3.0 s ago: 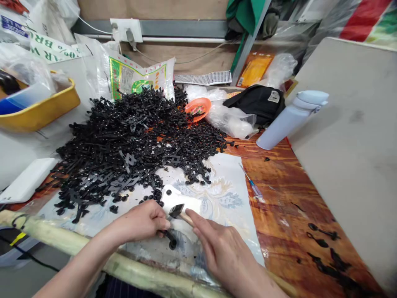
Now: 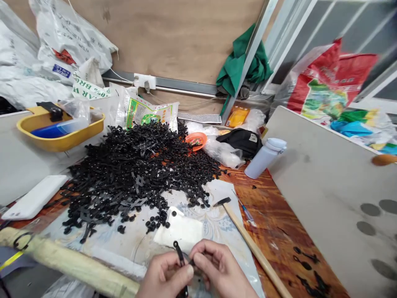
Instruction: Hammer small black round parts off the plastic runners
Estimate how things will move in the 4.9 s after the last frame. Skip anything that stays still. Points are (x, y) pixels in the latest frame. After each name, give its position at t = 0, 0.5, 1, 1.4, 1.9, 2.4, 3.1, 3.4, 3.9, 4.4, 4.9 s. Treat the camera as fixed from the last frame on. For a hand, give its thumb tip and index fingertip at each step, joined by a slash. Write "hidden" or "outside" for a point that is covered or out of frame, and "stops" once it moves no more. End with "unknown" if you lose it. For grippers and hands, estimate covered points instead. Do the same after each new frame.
small hammer with wooden handle: (242, 230) (242, 230) (242, 230) (242, 230) (242, 230) (242, 230) (233, 219) (232, 216) (231, 215) (233, 209) (229, 213)
black plastic cross-linked runner: (182, 267) (150, 271) (147, 267) (148, 270) (149, 271) (150, 272) (155, 273) (174, 266) (179, 266) (182, 267) (184, 265)
small black round part: hidden hidden hidden hidden (176, 226) (174, 226) (191, 225) stops
left hand: (195, 267)/(190, 277) (158, 248)/(156, 260) (157, 245)/(156, 257) (157, 246)/(155, 259) (159, 247)/(157, 260) (160, 245)/(159, 258) (166, 244)/(163, 258) (182, 241)/(179, 253) (186, 242)/(177, 250) (190, 244)/(181, 255) (191, 245)/(183, 254)
right hand: (191, 258)/(193, 267) (172, 230)/(162, 217) (181, 235)/(178, 235) (163, 213)/(159, 216) (181, 223)/(180, 221) (182, 225)/(175, 228) (226, 215)/(229, 210) (235, 219)/(235, 217) (235, 219)/(236, 218) (240, 216)/(237, 210) (238, 219)/(232, 215)

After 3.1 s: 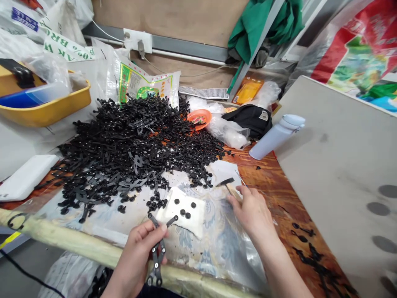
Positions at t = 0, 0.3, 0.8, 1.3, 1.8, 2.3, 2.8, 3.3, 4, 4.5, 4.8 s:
small hammer with wooden handle: (234, 197) (233, 193) (232, 193) (237, 188) (233, 192) (227, 210) (206, 219) (210, 214) (223, 209) stops
black plastic cross-linked runner: (158, 251) (177, 243) (182, 243) (186, 244) (187, 243) (185, 243) (183, 247) (180, 245) (188, 222) (195, 219) (193, 218)
left hand: (168, 224)/(165, 236) (185, 220)/(182, 231) (189, 221)/(180, 228) (193, 223)/(184, 232) (194, 224)/(186, 232) (191, 222)/(185, 234) (192, 222)/(182, 237) (190, 221)/(179, 237) (194, 213)/(184, 226) (201, 210)/(187, 223) (200, 211)/(187, 222)
right hand: (229, 194)/(232, 189) (237, 197)/(237, 195) (237, 197)/(238, 196) (244, 195)/(240, 189) (242, 197)/(235, 194) (235, 218)/(223, 200) (221, 229)/(205, 215) (218, 226)/(203, 209) (230, 216)/(220, 204) (232, 217)/(221, 202) (233, 218)/(221, 203)

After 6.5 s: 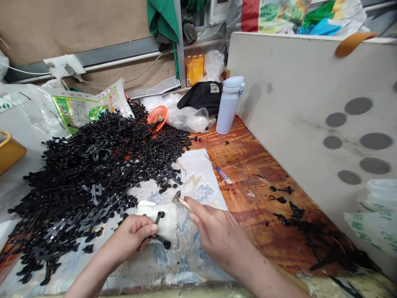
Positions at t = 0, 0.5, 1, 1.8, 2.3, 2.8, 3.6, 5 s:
small hammer with wooden handle: (187, 206) (169, 211) (171, 212) (207, 195) (207, 195) (207, 195) (201, 189) (168, 224)
black plastic cross-linked runner: (154, 235) (153, 237) (153, 236) (130, 244) outside (127, 278) (130, 286) (143, 278)
left hand: (162, 225)/(146, 241) (158, 227)/(145, 241) (158, 226)/(145, 240) (123, 241)/(126, 244) (122, 262)/outside (131, 283)/outside (140, 252)/(136, 268) (143, 258)/(143, 275)
right hand: (196, 214)/(183, 199) (177, 220)/(164, 206) (180, 219)/(168, 208) (140, 258)/(146, 253) (129, 296)/(121, 279) (135, 252)/(135, 250) (196, 193)/(199, 187) (141, 247)/(153, 247)

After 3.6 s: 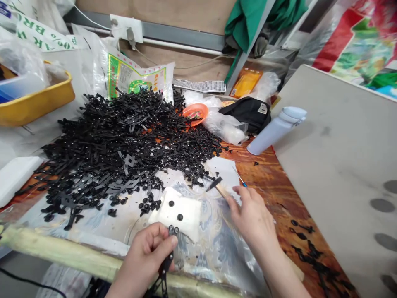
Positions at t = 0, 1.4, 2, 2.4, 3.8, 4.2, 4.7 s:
small hammer with wooden handle: (226, 195) (202, 217) (197, 216) stops
black plastic cross-linked runner: (166, 261) (184, 258) (174, 234) stops
left hand: (179, 233)/(168, 246) (186, 240)/(178, 255) (178, 217)/(171, 229) (181, 219)/(171, 232) (183, 220)/(172, 234) (181, 218)/(172, 230) (180, 219)/(168, 230)
right hand: (226, 197)/(228, 193) (187, 230)/(189, 233) (206, 225)/(200, 228) stops

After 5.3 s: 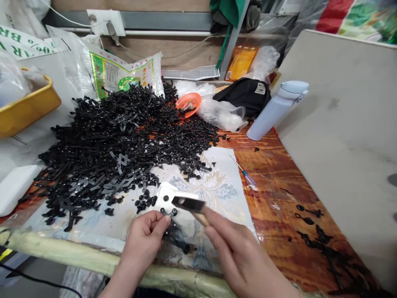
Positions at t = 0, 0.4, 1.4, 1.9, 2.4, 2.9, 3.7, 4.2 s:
small hammer with wooden handle: (202, 219) (188, 222) (199, 213) (192, 216) (207, 216) (185, 219) (192, 208) (167, 196)
black plastic cross-linked runner: (171, 233) (169, 236) (169, 234) (169, 236) (170, 235) (168, 237) (166, 258) (143, 243)
left hand: (171, 216)/(161, 233) (170, 215)/(160, 231) (171, 214)/(160, 232) (171, 215)/(161, 233) (168, 215)/(160, 231) (168, 216)/(159, 231) (139, 254)/(159, 224) (151, 226)/(147, 237)
right hand: (206, 230)/(190, 207) (198, 228)/(184, 216) (206, 220)/(190, 205) (205, 226)/(190, 207) (206, 225)/(189, 202) (199, 231)/(184, 212) (169, 225)/(177, 226) (169, 206)/(165, 204)

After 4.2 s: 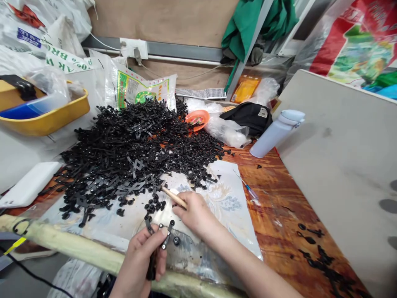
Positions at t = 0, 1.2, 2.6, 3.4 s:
small hammer with wooden handle: (178, 200) (191, 211) (172, 204) (173, 203)
black plastic cross-linked runner: (158, 241) (168, 232) (168, 228) (169, 229)
left hand: (166, 225)/(160, 236) (179, 215)/(168, 226) (175, 215)/(165, 223) (178, 215)/(167, 225)
right hand: (179, 210)/(175, 208) (199, 218)/(191, 203) (183, 220)/(178, 215) (184, 219)/(182, 213)

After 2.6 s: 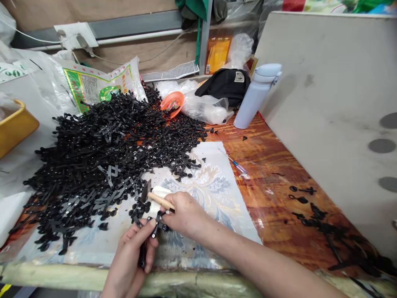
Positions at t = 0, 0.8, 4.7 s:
small hammer with wooden handle: (163, 202) (163, 201) (229, 179)

